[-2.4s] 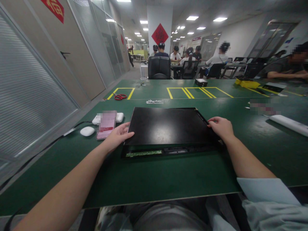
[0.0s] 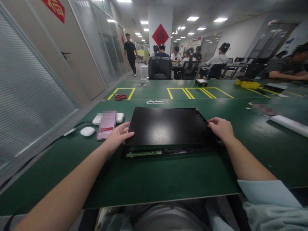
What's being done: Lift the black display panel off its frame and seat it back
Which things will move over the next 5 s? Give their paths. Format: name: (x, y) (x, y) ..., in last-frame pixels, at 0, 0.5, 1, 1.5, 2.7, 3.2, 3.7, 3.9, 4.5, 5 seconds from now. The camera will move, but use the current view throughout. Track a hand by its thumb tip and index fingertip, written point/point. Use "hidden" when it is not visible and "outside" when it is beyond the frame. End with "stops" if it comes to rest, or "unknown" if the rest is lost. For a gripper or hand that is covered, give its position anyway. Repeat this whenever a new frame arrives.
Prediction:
left hand: (136, 134)/(134, 123) (136, 133)/(134, 123) (133, 128)/(133, 123) (134, 134)/(133, 129) (133, 135)/(134, 128) (132, 134)/(130, 123) (130, 132)/(128, 118) (130, 129)/(126, 116) (130, 126)/(125, 119) (133, 129)/(134, 122)

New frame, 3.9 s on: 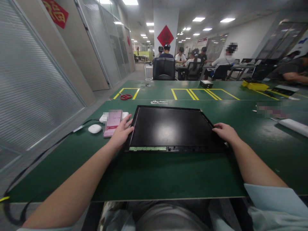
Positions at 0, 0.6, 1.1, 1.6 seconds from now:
left hand: (135, 127)/(132, 115) (135, 125)/(131, 118) (138, 128)/(139, 121) (139, 128)/(141, 119)

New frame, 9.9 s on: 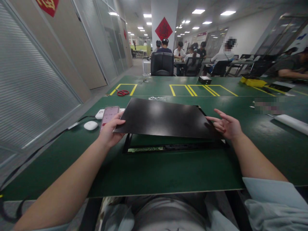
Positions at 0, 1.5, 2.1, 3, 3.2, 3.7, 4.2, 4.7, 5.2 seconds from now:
black display panel: (165, 119) (170, 122) stops
left hand: (125, 123)/(128, 112) (136, 130)/(137, 118) (136, 131)/(137, 118) (134, 127)/(136, 118) (134, 127)/(135, 118) (134, 127)/(136, 117) stops
right hand: (218, 115)/(214, 111) (215, 116)/(211, 114) (215, 117)/(212, 113) (210, 123)/(209, 120) (210, 123)/(209, 120) (210, 123)/(207, 121) stops

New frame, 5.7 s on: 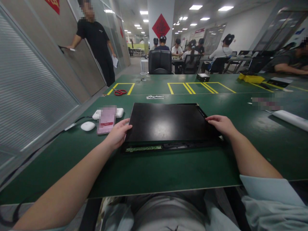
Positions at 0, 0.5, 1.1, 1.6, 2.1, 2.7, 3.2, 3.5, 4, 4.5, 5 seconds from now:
left hand: (134, 128)/(136, 118) (133, 128)/(136, 118) (135, 127)/(135, 118) (136, 129)/(134, 122) stops

